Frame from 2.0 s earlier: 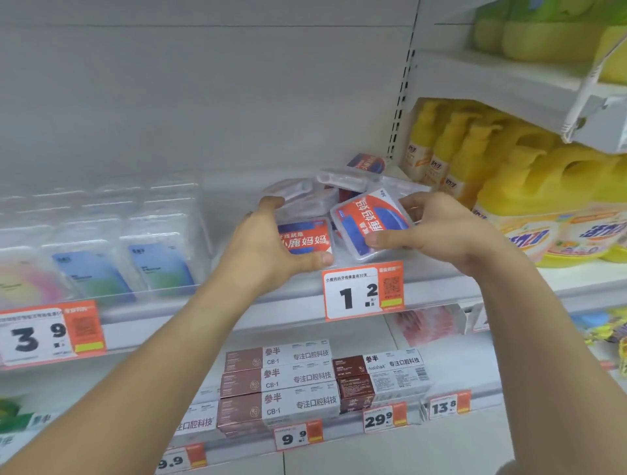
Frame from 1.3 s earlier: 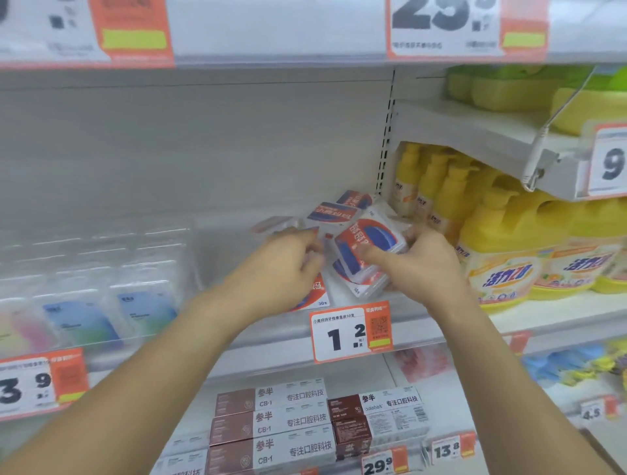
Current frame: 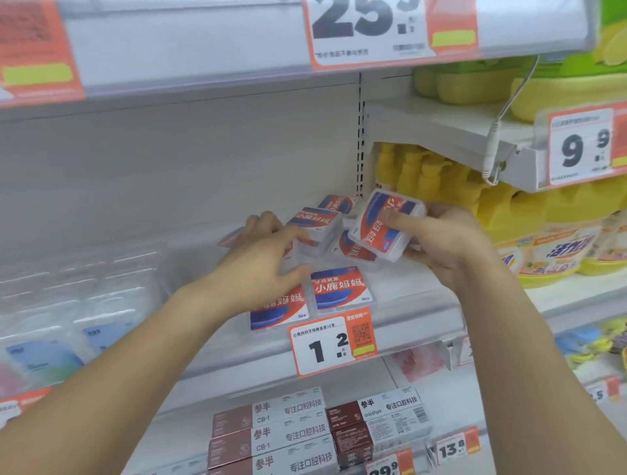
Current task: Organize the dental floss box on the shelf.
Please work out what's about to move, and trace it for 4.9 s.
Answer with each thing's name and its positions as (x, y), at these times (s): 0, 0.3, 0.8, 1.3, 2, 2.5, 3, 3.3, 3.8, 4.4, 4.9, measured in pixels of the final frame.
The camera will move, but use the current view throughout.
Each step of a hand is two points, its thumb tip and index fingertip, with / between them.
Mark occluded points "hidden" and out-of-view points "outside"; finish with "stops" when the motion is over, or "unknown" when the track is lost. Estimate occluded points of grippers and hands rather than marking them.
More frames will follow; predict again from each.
red and blue dental floss box: (386, 225) (352, 263) (334, 276) (344, 277) (344, 277) (344, 277) (344, 277) (344, 277) (344, 277) hidden hidden
red and blue dental floss box: (290, 253) (278, 252) (272, 263) (269, 259) (285, 289) (285, 288) (276, 293) (276, 293) (276, 293) hidden hidden
red and blue dental floss box: hidden hidden (360, 226) (357, 227) (368, 224) (359, 220) (319, 216) (296, 217) (269, 239) (276, 272) (276, 280)
red and blue dental floss box: (357, 247) (357, 247) (357, 247) (357, 247) (357, 247) (357, 247) (357, 245) (357, 244) (376, 218) (349, 267) (345, 264)
left hand: (315, 266)/(312, 232) (297, 279)/(296, 235) (287, 289)/(275, 265) (296, 272)/(272, 239) (297, 252)/(294, 259) (315, 288)/(305, 263) (314, 216)/(300, 207) (291, 210)/(273, 204) (252, 204)/(261, 207) (306, 292)/(288, 249) (293, 326)/(289, 257)
right hand: (378, 216)/(390, 211) (343, 242)/(359, 224) (335, 301)/(331, 251) (356, 238)/(365, 221) (358, 231)/(390, 233) (341, 234)/(368, 221) (311, 228)/(332, 165) (354, 232)/(371, 223) (380, 194)/(375, 182) (332, 306)/(337, 243) (354, 319)/(325, 248)

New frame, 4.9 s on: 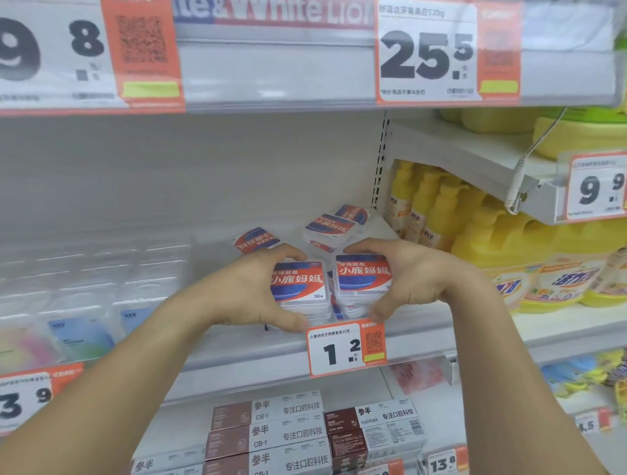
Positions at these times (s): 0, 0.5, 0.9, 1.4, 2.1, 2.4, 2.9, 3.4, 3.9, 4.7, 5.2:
red and blue dental floss box: (362, 273) (354, 274) (349, 276) (350, 276) (356, 277) stops
red and blue dental floss box: (256, 241) (256, 241) (256, 241) (256, 241) (264, 241) (259, 252) (277, 262) hidden hidden hidden hidden
red and blue dental floss box: (329, 228) (329, 228) (329, 228) (329, 228) (313, 223) (311, 227) (310, 210) (288, 241) (290, 251) stops
red and blue dental floss box: (324, 246) (324, 246) (324, 246) (324, 246) (324, 246) (324, 246) (324, 246) (324, 246) (335, 227) (352, 208) (333, 207)
red and blue dental floss box: (353, 214) (353, 214) (353, 214) (353, 214) (353, 214) hidden hidden hidden hidden (346, 218) (336, 214)
left hand: (313, 327)/(312, 261) (308, 332)/(295, 276) (313, 330)/(294, 274) (318, 332)/(296, 267) (277, 260)/(265, 227) (291, 257)/(258, 252) (283, 254)/(263, 258) (284, 247)/(281, 241) (281, 248)/(280, 248) (296, 251)/(290, 250) (299, 251)/(282, 239)
right hand: (369, 326)/(345, 256) (358, 328)/(333, 257) (355, 331)/(327, 259) (347, 336)/(326, 257) (324, 247)/(319, 218) (300, 247)/(309, 218) (308, 238)/(303, 192) (297, 256)/(280, 220) (329, 231)/(336, 222) (333, 201)/(357, 206) (316, 198)/(330, 205)

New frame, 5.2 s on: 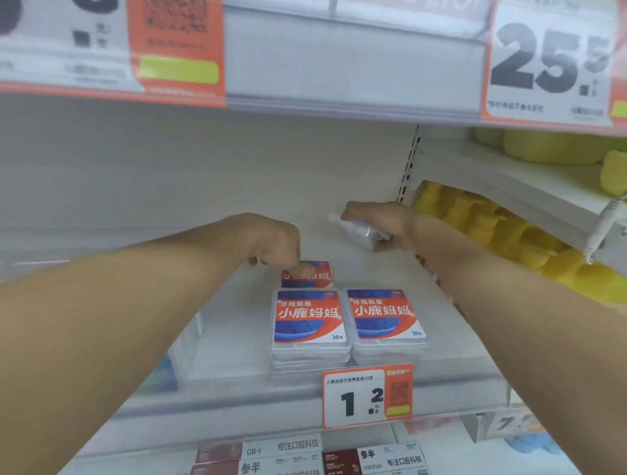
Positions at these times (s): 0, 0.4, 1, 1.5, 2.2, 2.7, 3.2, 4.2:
red and blue dental floss box: (355, 227) (355, 202) (373, 201) (372, 249) (359, 273) (356, 272) (362, 277) (362, 277)
red and blue dental floss box: (361, 237) (339, 212) (366, 231) (377, 272) hidden hidden hidden hidden
left hand: (316, 274)/(297, 257) (350, 222)/(343, 177) (356, 180)/(371, 180) (305, 262)/(300, 252) (306, 281)/(297, 283) (305, 272)/(291, 286) (353, 349)/(323, 278) (339, 355)/(314, 278)
right hand: (339, 217)/(350, 224) (337, 203)/(333, 193) (358, 246)/(357, 175) (360, 247)/(359, 247) (355, 266)/(355, 271) (348, 261)/(347, 273) (377, 322)/(372, 255) (367, 360)/(370, 278)

